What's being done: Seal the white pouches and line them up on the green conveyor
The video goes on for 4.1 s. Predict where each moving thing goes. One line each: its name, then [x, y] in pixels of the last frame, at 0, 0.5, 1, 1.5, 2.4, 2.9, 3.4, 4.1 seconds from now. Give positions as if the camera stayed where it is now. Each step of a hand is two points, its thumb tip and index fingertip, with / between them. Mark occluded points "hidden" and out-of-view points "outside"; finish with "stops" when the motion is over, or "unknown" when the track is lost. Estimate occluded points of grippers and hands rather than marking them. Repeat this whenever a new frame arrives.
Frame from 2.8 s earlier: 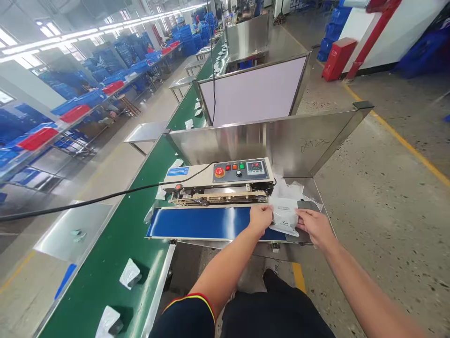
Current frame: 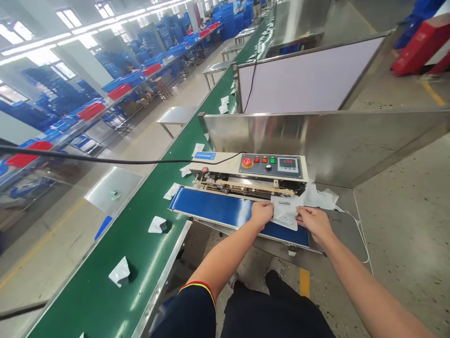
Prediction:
white pouch: [285, 211] [174, 189] stops
white pouch: [157, 224] [157, 224] [165, 226] [252, 237] [268, 211] [175, 203] stops
white pouch: [120, 271] [120, 271] [120, 271] [120, 271] [120, 271] [138, 236] [152, 230] [288, 236]
left hand: [276, 203]/[276, 209] [180, 219]/[174, 216] [162, 223]/[164, 228] [255, 222]/[256, 232] [261, 203]/[263, 209] [158, 232]/[151, 240] [162, 228]/[164, 231] [279, 223]/[282, 230]

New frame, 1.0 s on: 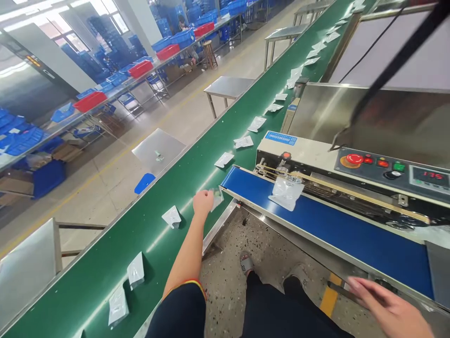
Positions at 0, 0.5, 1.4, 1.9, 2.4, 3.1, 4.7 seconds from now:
white pouch: [217, 198] [422, 269] [418, 233] [272, 180] stops
white pouch: [172, 217] [172, 217] [172, 217] [187, 199] [210, 198] [404, 264] [226, 153]
white pouch: [136, 269] [136, 269] [136, 269] [136, 269] [136, 269] [136, 269] [194, 215]
left hand: [210, 194]/[212, 200] [369, 237]/[357, 247] [343, 210]/[342, 217] [199, 200]/[190, 205] [208, 198]/[210, 203] [387, 246]/[385, 254] [200, 209]/[201, 214]

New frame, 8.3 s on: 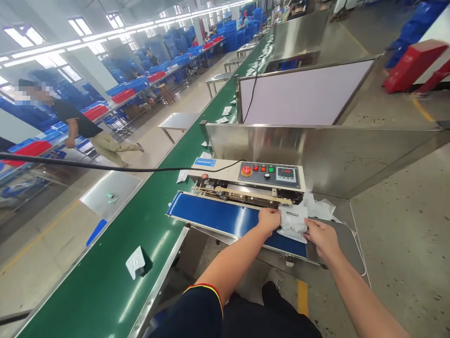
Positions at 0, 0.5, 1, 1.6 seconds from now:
white pouch: [293, 222] [184, 217] stops
white pouch: [135, 262] [135, 262] [182, 255] [272, 241]
left hand: [282, 210]/[283, 215] [182, 235]/[185, 234] unknown

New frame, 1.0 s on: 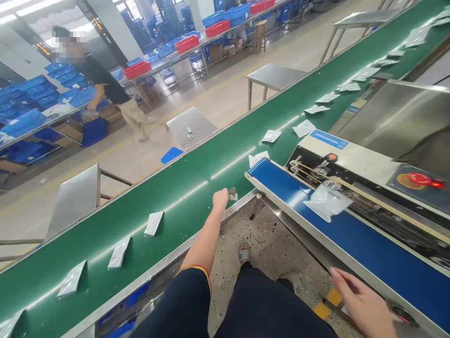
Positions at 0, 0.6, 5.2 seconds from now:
white pouch: [252, 218] [449, 290] hidden

